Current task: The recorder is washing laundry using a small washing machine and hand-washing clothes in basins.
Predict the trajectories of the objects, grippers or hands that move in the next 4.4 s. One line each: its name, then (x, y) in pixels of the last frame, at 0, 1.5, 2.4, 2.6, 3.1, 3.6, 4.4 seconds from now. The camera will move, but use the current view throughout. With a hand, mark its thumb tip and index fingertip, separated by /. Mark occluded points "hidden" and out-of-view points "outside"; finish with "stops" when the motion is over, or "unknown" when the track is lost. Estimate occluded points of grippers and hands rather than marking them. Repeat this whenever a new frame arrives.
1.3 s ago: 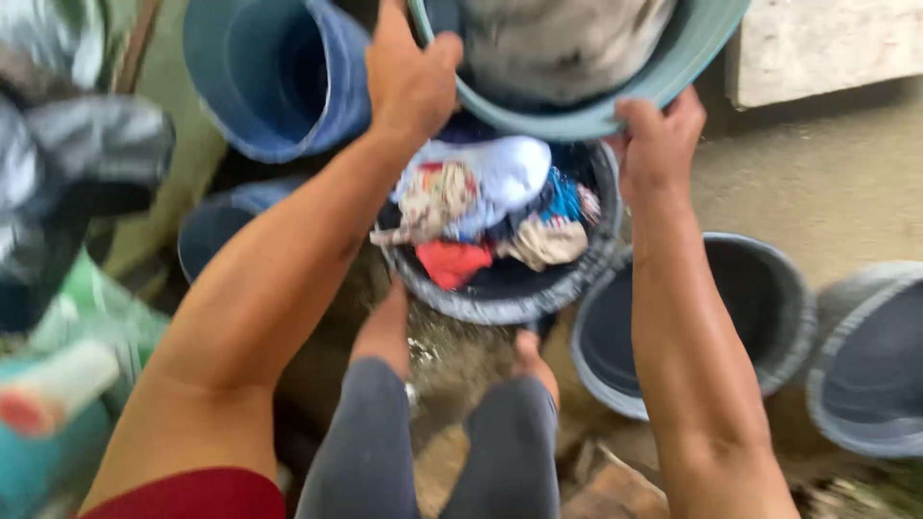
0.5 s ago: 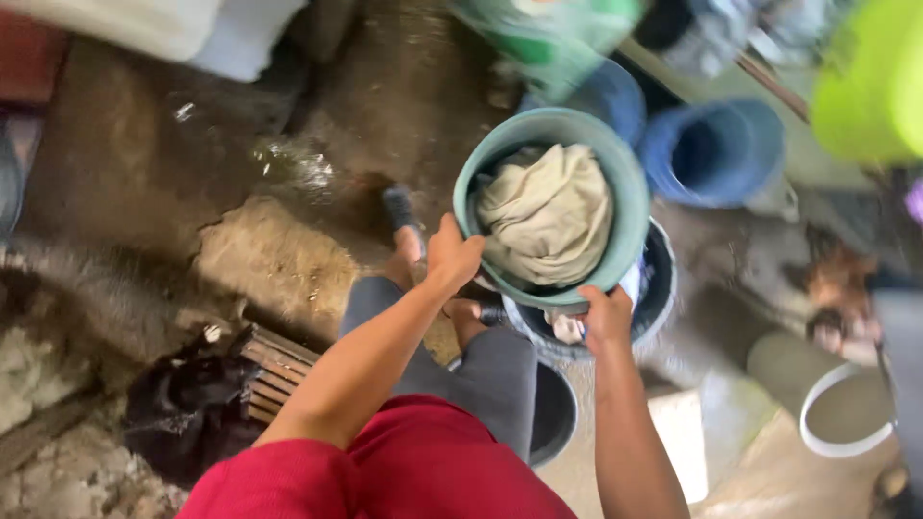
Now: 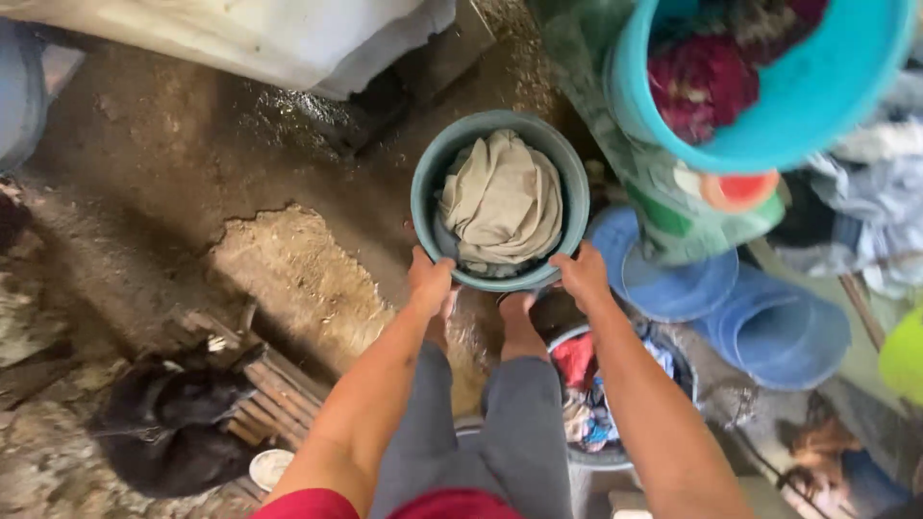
grey-green bucket with beige cloth: (499, 202) (546, 203) stops
turquoise bucket with maroon clothes: (757, 72) (757, 72) (733, 49) (710, 52) (801, 128) (827, 148) (809, 183)
white bottle with red lid: (733, 185) (733, 185) (733, 185) (711, 186) outside (878, 5) outside
left hand: (448, 258)/(435, 252) (559, 234)/(539, 205) (642, 46)/(619, 5) (596, 50)/outside (718, 42)/outside (773, 59)/(846, 22) (767, 49)/outside
right hand: (555, 254)/(559, 247) (757, 229)/(745, 218) (687, 187)/(762, 162) (710, 186)/(775, 163) outside outside outside

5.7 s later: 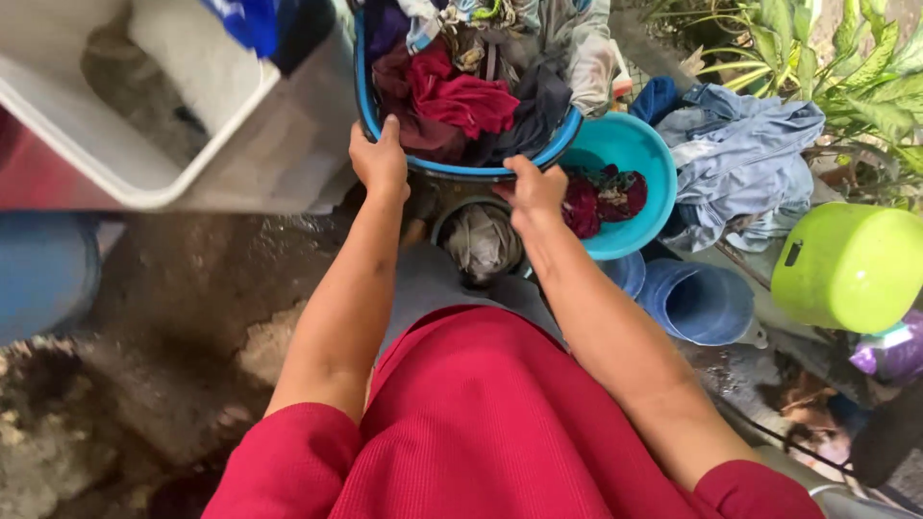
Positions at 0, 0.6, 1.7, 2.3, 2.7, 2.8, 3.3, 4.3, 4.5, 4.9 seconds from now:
blue perforated laundry basket of clothes: (476, 79) (485, 81) (437, 130) (431, 120) (443, 106) (443, 102) (453, 95) (457, 128) (438, 133) (398, 168)
off-white patterned cloth: (591, 65) (591, 65) (591, 65) (591, 65) (591, 65) (591, 65) (524, 135) (407, 301) stops
left hand: (391, 115)/(382, 116) (416, 144)/(374, 118) (344, 114)/(322, 81) (338, 125)/(311, 90) (339, 125)/(315, 93) (340, 125)/(319, 95) (340, 127)/(327, 105) (349, 211)/(339, 205) (341, 225)/(331, 224) (284, 236)/(268, 248)
right hand: (510, 159)/(518, 157) (535, 149)/(551, 158) (478, 188)/(496, 204) (474, 190)/(490, 199) (476, 186)/(488, 198) (475, 185)/(487, 198) (490, 154)/(497, 144) unknown

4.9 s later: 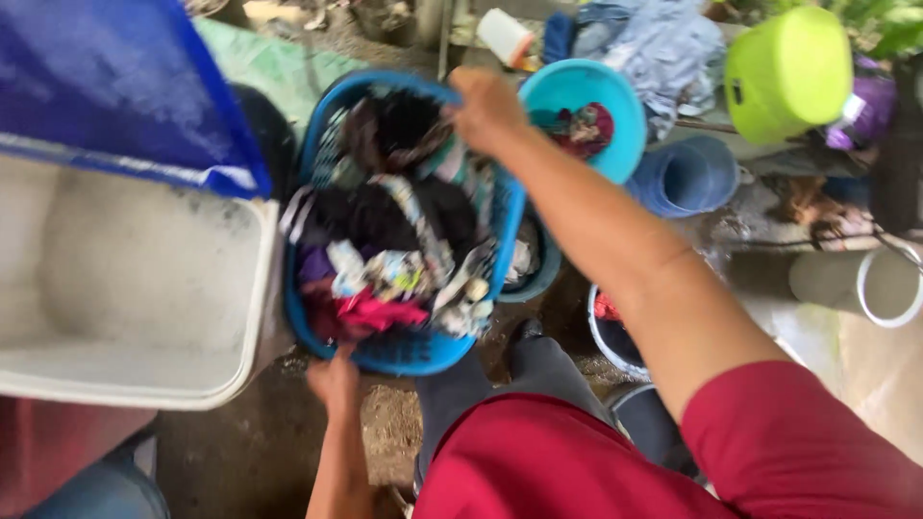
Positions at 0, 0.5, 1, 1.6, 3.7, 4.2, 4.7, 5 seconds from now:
blue perforated laundry basket of clothes: (404, 223) (472, 266) (553, 252) (807, 307) (817, 191) (816, 164) stops
left hand: (350, 342)/(343, 361) (387, 365)/(377, 373) (377, 314)/(369, 308) (767, 196)/(760, 186) (782, 107)/(782, 100) (757, 98)/(758, 91) (779, 140)/(801, 107) (779, 250)/(803, 217)
right hand: (445, 111)/(460, 91) (570, 137)/(586, 119) (723, 207)/(738, 205) (858, 411)/(857, 426) (869, 245)/(874, 247) (880, 206)/(884, 207) (834, 241)/(865, 252) (801, 295)/(821, 301)

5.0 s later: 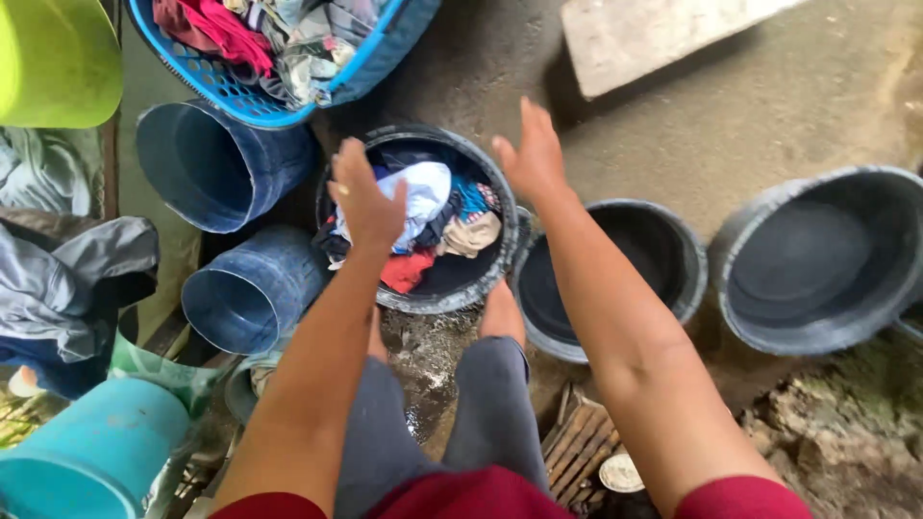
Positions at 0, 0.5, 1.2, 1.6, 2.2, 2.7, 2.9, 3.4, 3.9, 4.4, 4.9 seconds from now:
lime green plastic stool: (55, 61) (55, 61) (55, 61) (55, 61) (55, 61) (55, 61) (55, 61) (71, 65) (39, 108) (376, 234) (620, 15)
left hand: (400, 179)/(350, 141) (447, 301)/(429, 263) (375, 358)/(354, 320) (414, 266)/(390, 228) outside (152, 86)/(194, 82) (154, 108)/(193, 98) (111, 139)/(137, 111) (108, 208)/(101, 168) (415, 254)/(394, 226) (567, 236)/(563, 186)
right hand: (494, 143)/(524, 99) (583, 319)/(587, 312) (676, 351)/(675, 361) (826, 115)/(828, 137) outside outside outside outside outside outside outside

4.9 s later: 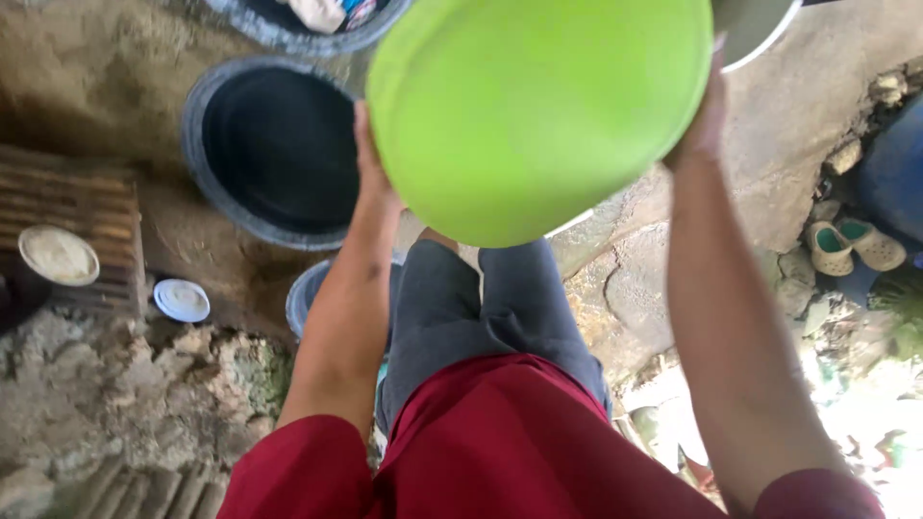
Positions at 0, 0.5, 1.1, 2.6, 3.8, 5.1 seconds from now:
lime green plastic stool: (537, 108) (518, 151) (581, 135) (527, 137) (516, 108) (516, 108)
left hand: (356, 109)/(400, 96) (419, 166)/(422, 159) (507, 170)/(514, 166) (467, 132)/(440, 152) (388, 104)/(380, 119) outside
right hand: (711, 46)/(676, 48) (608, 109)/(614, 107) (619, 98)/(631, 71) (555, 110)/(551, 69) outside outside

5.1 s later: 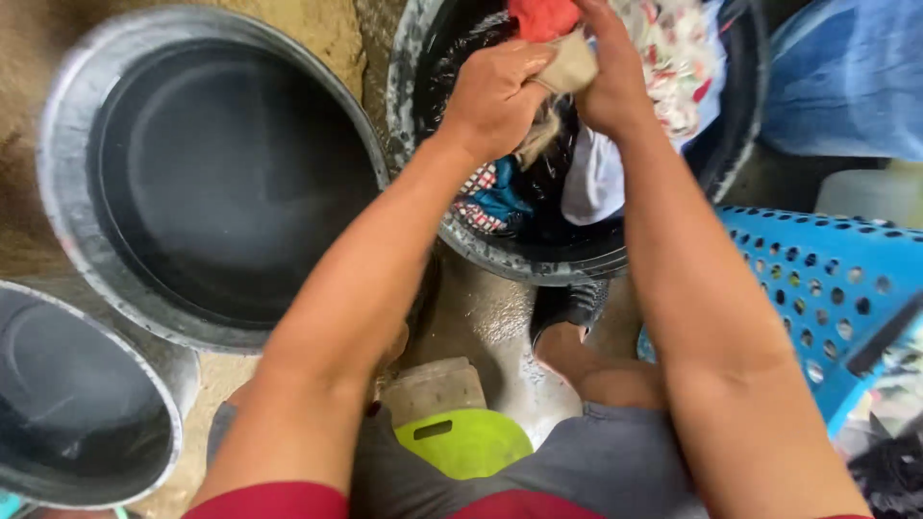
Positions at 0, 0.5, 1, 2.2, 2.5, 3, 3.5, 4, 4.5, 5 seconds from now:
beige garment: (560, 79) (563, 81) (567, 82) (563, 69) (515, 104) (486, 94) (498, 105) (586, 114) (493, 120) (579, 88)

